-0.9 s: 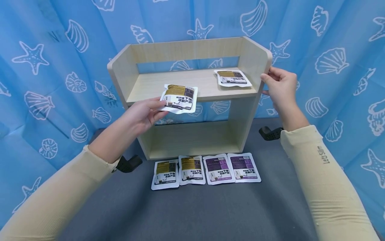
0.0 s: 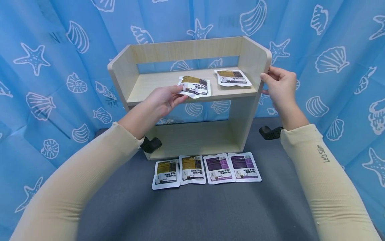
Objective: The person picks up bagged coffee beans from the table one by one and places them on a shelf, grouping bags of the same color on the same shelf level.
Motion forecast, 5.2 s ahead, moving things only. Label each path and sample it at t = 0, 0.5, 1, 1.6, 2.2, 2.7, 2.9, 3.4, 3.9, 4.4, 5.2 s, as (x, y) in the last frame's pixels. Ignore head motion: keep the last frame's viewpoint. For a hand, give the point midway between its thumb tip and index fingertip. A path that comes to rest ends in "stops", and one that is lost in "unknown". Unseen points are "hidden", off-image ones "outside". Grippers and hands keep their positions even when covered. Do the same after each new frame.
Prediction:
yellow-labeled white coffee bag: (194, 86) (198, 81) (199, 79) stops
left hand: (186, 86) (189, 81) (190, 81) (190, 83) (182, 81) (169, 92) (166, 99) (161, 121) (156, 135) (153, 146) (151, 162)

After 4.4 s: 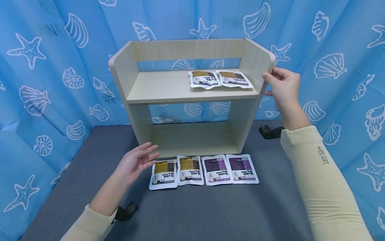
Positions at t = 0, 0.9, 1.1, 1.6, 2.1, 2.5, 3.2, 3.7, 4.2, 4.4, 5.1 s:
yellow-labeled white coffee bag: (164, 174) (164, 174) (164, 174) (164, 174) (163, 174) (165, 174) (162, 174) (158, 173) (157, 172) stops
left hand: (152, 145) (149, 162) (147, 165) (146, 175) (154, 180) (159, 180) (155, 178) (151, 177) (150, 177) stops

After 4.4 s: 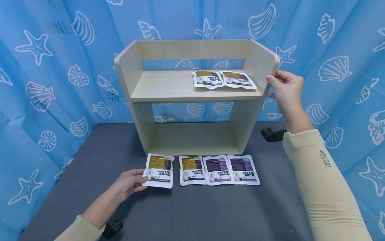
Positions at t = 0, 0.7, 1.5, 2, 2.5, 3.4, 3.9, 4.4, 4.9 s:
yellow-labeled white coffee bag: (159, 171) (157, 169) (156, 166) (155, 159) (155, 150) (159, 127) (161, 111) (164, 97) (169, 88)
left hand: (151, 175) (149, 173) (146, 170) (144, 163) (143, 152) (146, 130) (149, 114) (152, 99) (157, 88)

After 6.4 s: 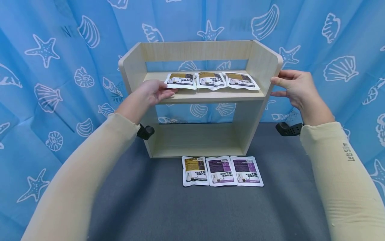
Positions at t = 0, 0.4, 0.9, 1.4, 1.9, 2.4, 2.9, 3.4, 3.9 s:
left hand: (171, 84) (170, 84) (165, 83) (158, 88) (157, 100) (157, 115) (160, 129) (158, 140) (163, 154)

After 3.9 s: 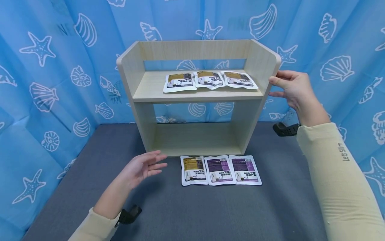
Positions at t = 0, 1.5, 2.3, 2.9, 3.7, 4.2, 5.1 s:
yellow-labeled white coffee bag: (194, 170) (194, 170) (194, 170) (195, 168) (188, 167) (181, 165) (170, 154)
left hand: (162, 153) (176, 174) (187, 176) (190, 174) (182, 173) (174, 170) (160, 161)
right hand: (271, 73) (271, 73) (271, 73) (271, 74) (271, 73) (271, 73) (274, 65)

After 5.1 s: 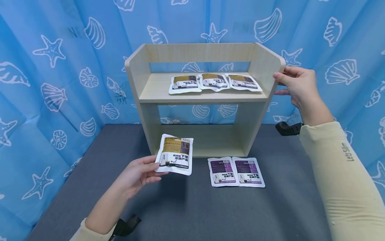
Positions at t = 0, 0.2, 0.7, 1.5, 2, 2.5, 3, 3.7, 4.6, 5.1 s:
yellow-labeled white coffee bag: (175, 154) (173, 151) (170, 139) (170, 113) (167, 97) (165, 89) (160, 84) stops
left hand: (165, 161) (162, 158) (157, 145) (157, 119) (155, 102) (153, 94) (150, 91) (141, 92) (141, 97) (141, 119)
right hand: (278, 68) (278, 68) (278, 69) (278, 70) (278, 70) (278, 70) (278, 70) (278, 70) (278, 71) (287, 79)

